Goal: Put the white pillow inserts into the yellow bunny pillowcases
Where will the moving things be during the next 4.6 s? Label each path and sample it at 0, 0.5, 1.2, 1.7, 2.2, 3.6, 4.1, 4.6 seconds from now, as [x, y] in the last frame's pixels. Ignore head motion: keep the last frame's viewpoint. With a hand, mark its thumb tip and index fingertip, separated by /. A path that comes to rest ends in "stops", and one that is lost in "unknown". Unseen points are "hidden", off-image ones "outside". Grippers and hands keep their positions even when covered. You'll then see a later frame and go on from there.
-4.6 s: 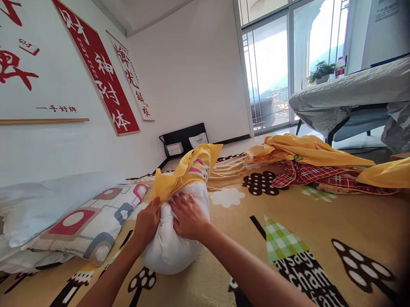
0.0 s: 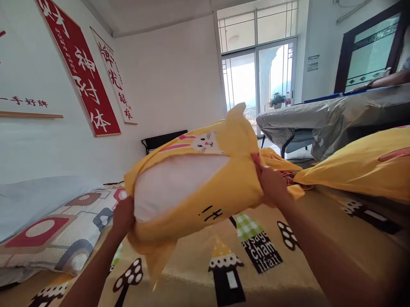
white pillow insert: [179, 184] [199, 209] [196, 210] [202, 227] [178, 179] [205, 208] [207, 168] [195, 192]
yellow bunny pillowcase: [202, 192] [212, 230] [213, 234] [209, 247] [198, 228] [213, 231] [214, 212] [209, 217]
right hand: [257, 172]/[260, 177] [258, 200]/[260, 206] [225, 203]/[231, 209] [259, 215]/[257, 202] [239, 171]/[239, 172] [253, 197]/[252, 197] unknown

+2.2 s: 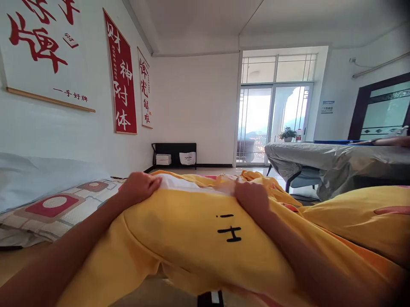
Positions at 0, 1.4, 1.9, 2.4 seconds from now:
white pillow insert: [186, 184] [202, 218] [211, 182] [196, 200]
yellow bunny pillowcase: [195, 230] [205, 241] [210, 223] [205, 227]
left hand: [158, 182]/[147, 195] [163, 214]/[162, 206] [160, 180]/[158, 181] [158, 185]/[157, 188]
right hand: [239, 190]/[239, 190] [249, 218]/[247, 218] unknown

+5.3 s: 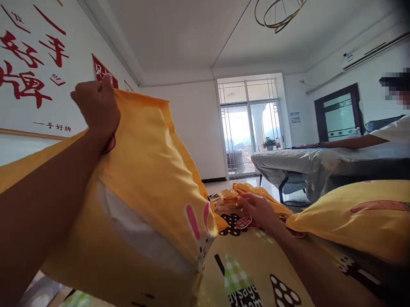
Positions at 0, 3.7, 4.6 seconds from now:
yellow bunny pillowcase: [141, 200] [174, 184] [174, 192]
left hand: [110, 76]/[119, 104] [130, 169]/[134, 172] [131, 144]/[132, 149]
right hand: [236, 198]/[235, 198] [211, 159]/[207, 170] unknown

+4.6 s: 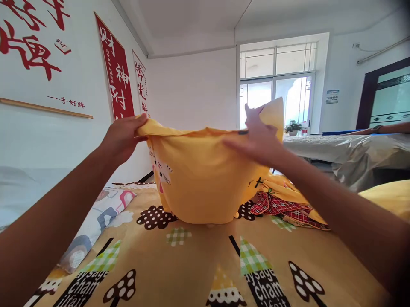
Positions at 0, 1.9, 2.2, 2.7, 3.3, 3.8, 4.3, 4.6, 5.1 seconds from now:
white pillow insert: hidden [212, 227] [207, 229] [211, 237] [216, 238] [208, 235] [202, 222] [189, 227] [189, 225]
yellow bunny pillowcase: [205, 175] [219, 254] [210, 264] [212, 265] [217, 269] [209, 263] [200, 259] [190, 252] [195, 253]

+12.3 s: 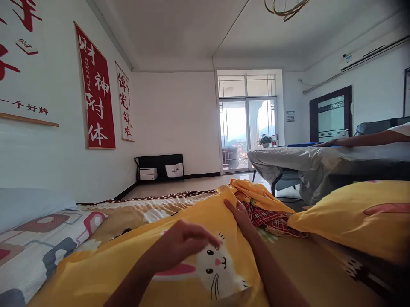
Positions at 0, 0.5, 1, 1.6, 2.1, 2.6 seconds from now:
yellow bunny pillowcase: [176, 260] [189, 261] [186, 258] [184, 259] [173, 264] [169, 285]
left hand: [201, 224]/[208, 221] [173, 200]/[167, 210] [170, 199]/[163, 210] [202, 171]/[196, 183] [172, 204]/[168, 196] [132, 252]/[134, 250]
right hand: [225, 200]/[225, 201] [239, 191]/[239, 197] [236, 192]/[235, 200] [236, 229]/[227, 225] [229, 245]/[241, 252] [192, 253]/[189, 239]

